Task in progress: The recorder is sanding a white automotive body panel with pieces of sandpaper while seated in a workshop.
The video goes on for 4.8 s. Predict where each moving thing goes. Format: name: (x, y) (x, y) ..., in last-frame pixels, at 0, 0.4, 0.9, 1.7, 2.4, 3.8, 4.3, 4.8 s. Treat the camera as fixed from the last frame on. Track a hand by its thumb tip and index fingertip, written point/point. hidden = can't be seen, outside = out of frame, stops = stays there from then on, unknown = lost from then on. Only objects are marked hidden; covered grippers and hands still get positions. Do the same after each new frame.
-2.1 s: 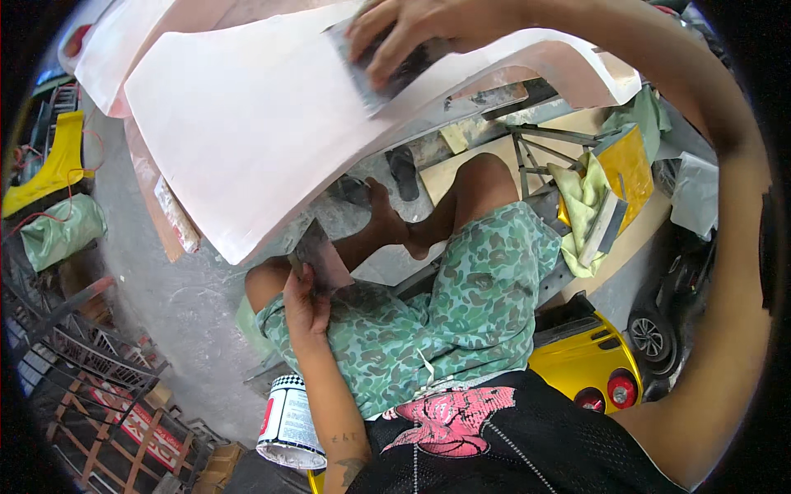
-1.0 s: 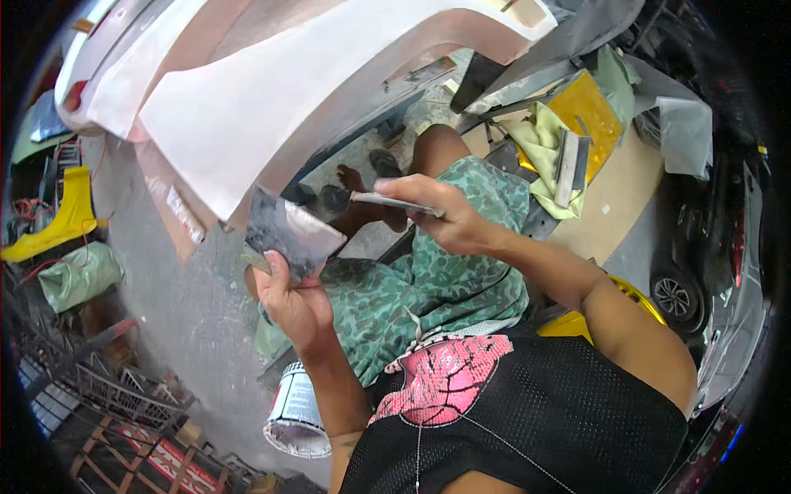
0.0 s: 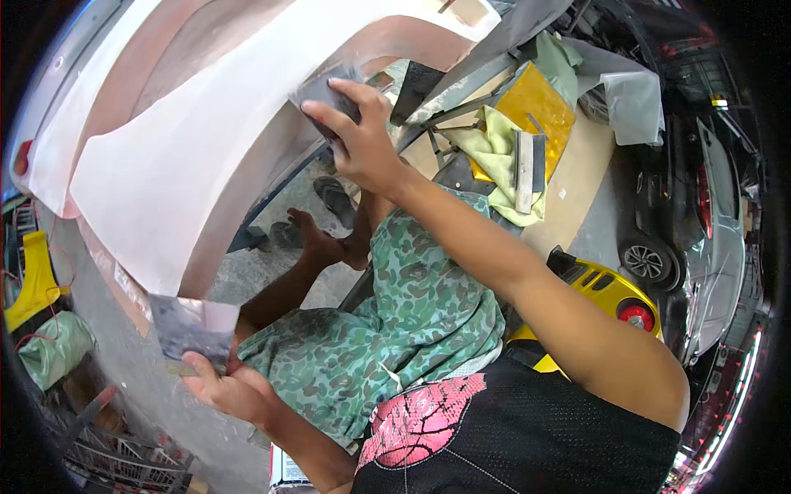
metal putty spreader: (329, 101) (321, 122) (333, 30) (310, 154) (304, 307) (294, 156) (290, 57) (215, 185)
metal putty spreader with pink filler: (194, 333) (212, 345) (261, 331) (243, 330) (249, 310) (205, 351) (280, 300) (271, 304)
left hand: (182, 355)/(171, 345) (203, 365)/(197, 353) (241, 341)/(236, 320) (226, 341)/(222, 320) (240, 331)/(241, 301) (191, 367)/(191, 352) (261, 310)/(261, 289) (252, 315)/(251, 295)
right hand: (337, 135)/(303, 115) (332, 157)/(305, 131) (350, 33)/(335, 17) (197, 301)/(199, 286) (333, 330)/(304, 342) (321, 176)/(287, 164) (318, 64)/(314, 52) (226, 200)/(236, 187)

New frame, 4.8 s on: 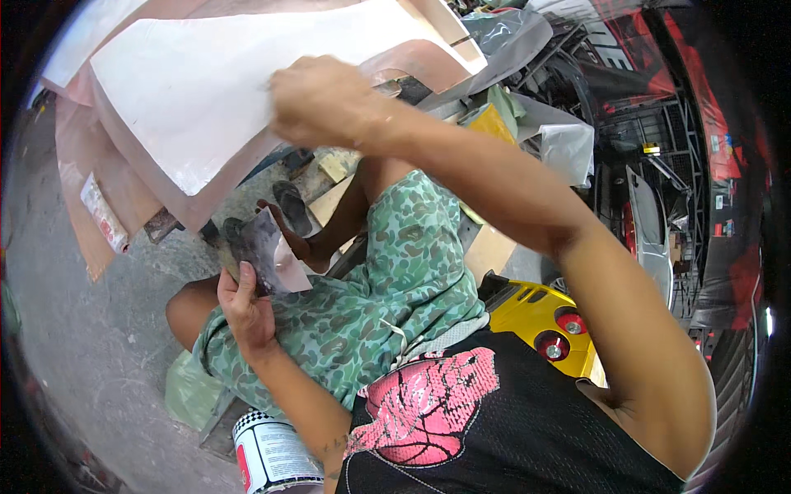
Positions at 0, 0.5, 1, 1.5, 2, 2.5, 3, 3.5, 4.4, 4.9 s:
metal putty spreader: (286, 94) (180, 243) (350, 226) (401, 63) (265, 212) (319, 190) (242, 205) (326, 203) (365, 103) (278, 224)
metal putty spreader with pink filler: (265, 256) (266, 241) (269, 223) (157, 280) (175, 311) (225, 276) (177, 314) (235, 229) (133, 315) (196, 300)
left hand: (242, 265)/(241, 246) (226, 296)/(221, 270) (267, 245)/(255, 222) (153, 300)/(159, 278) (171, 328)/(178, 311) (207, 284)/(208, 266) (175, 330)/(179, 317) (238, 246)/(210, 234) (135, 330)/(132, 324) (184, 313)/(174, 305)
right hand: (285, 114)/(292, 110) (238, 277)/(215, 241) (367, 252)/(357, 255) (387, 76)/(402, 48) (266, 243)/(251, 217) (331, 209)/(317, 195) (248, 226)/(229, 201) (348, 248)/(311, 236) (349, 138)/(355, 94) (287, 261)/(266, 236)

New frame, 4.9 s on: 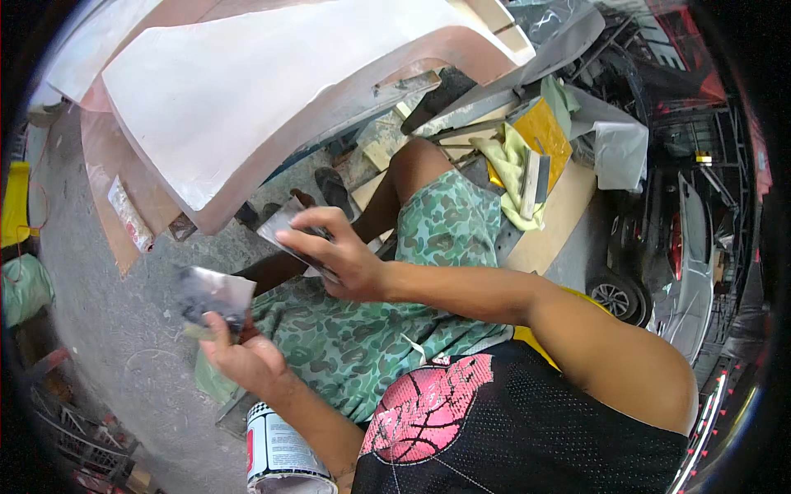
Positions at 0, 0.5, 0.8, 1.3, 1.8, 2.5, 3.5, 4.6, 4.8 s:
metal putty spreader: (294, 235) (386, 18) (399, 1) (298, 47) (314, 123) (344, 237) (267, 192) (380, 0) (336, 32)
metal putty spreader with pink filler: (215, 303) (232, 296) (243, 284) (247, 277) (239, 289) (272, 294) (211, 308) (251, 292) (258, 285)
left hand: (202, 317)/(195, 305) (224, 309)/(211, 291) (235, 299)/(225, 282) (238, 294)/(230, 278) (230, 306)/(221, 290) (255, 302)/(248, 281) (209, 320)/(212, 309) (245, 300)/(232, 279) (248, 298)/(237, 275)
right hand: (305, 270)/(280, 249) (418, 43)/(379, 11) (417, 10)/(415, 3) (310, 66)/(329, 65) (140, 181)/(152, 168) (369, 260)/(339, 260) (277, 223)/(261, 193) (401, 23)/(391, 16) (357, 56)/(367, 54)

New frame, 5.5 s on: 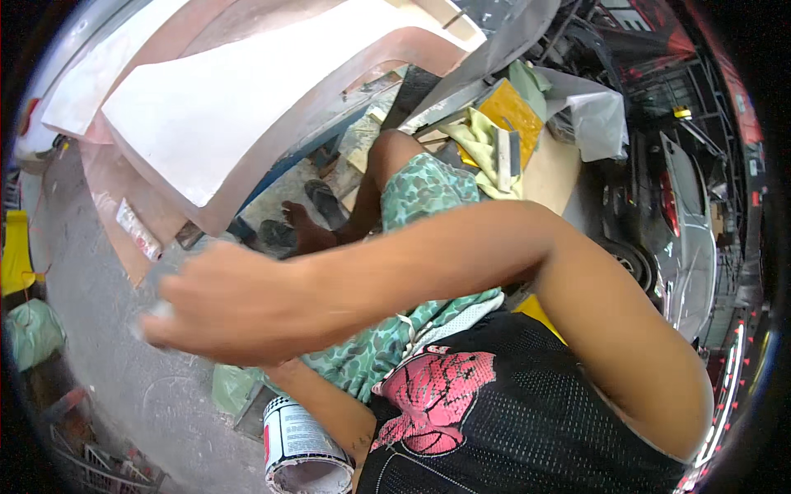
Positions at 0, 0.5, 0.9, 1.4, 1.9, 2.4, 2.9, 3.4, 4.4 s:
metal putty spreader: (156, 319) (349, 211) (329, 236) (262, 171) (311, 255) (300, 133) (264, 248) (334, 217) (273, 119)
metal putty spreader with pink filler: (250, 279) (240, 279) (228, 272) (234, 322) (253, 279) (216, 345) (230, 344) (260, 287) (251, 292)
left hand: (253, 310)/(235, 295) (239, 293)/(219, 278) (224, 289)/(199, 290) (227, 333)/(214, 332) (240, 293)/(236, 277) (213, 357)/(209, 343) (228, 356)/(227, 342) (237, 299)/(237, 282) (240, 306)/(234, 300)
right hand: (212, 337)/(185, 325) (375, 239)/(339, 229) (354, 258)/(318, 260) (264, 197)/(241, 190) (339, 271)/(312, 283) (296, 156)/(306, 107) (287, 268)/(251, 264) (372, 225)/(336, 238) (324, 107)/(254, 131)

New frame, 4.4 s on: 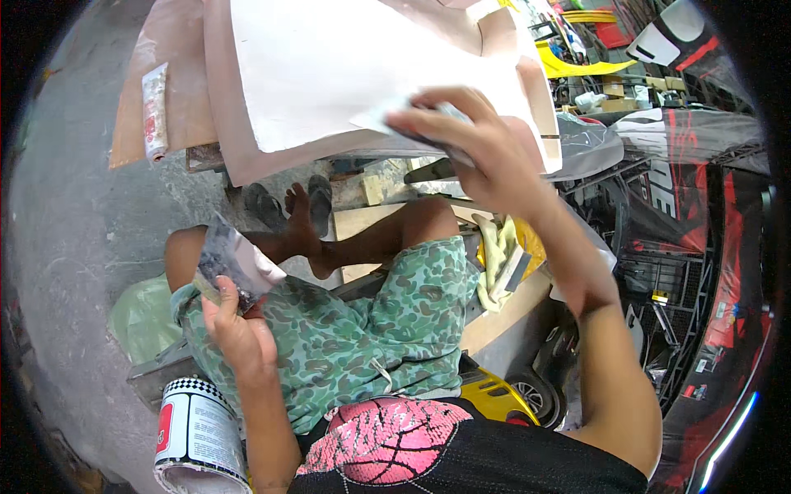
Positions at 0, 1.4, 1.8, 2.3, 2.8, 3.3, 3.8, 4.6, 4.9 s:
metal putty spreader: (408, 126) (381, 250) (434, 159) (317, 161) (314, 313) (439, 155) (301, 171) (359, 233) (386, 141)
metal putty spreader with pink filler: (235, 266) (309, 252) (227, 302) (210, 305) (255, 277) (226, 310) (209, 312) (229, 297) (209, 287)
left hand: (218, 276)/(210, 261) (289, 259)/(282, 233) (212, 308)/(206, 286) (200, 319)/(198, 294) (250, 291)/(246, 265) (215, 316)/(210, 291) (200, 324)/(195, 295) (218, 304)/(211, 271) (196, 297)/(197, 275)
right hand: (452, 152)/(389, 124) (404, 281)/(374, 285) (415, 176)/(444, 142) (286, 192)/(310, 157) (349, 337)/(331, 343) (420, 180)/(452, 150) (284, 210)/(305, 169) (374, 253)/(370, 231) (361, 166)/(393, 141)

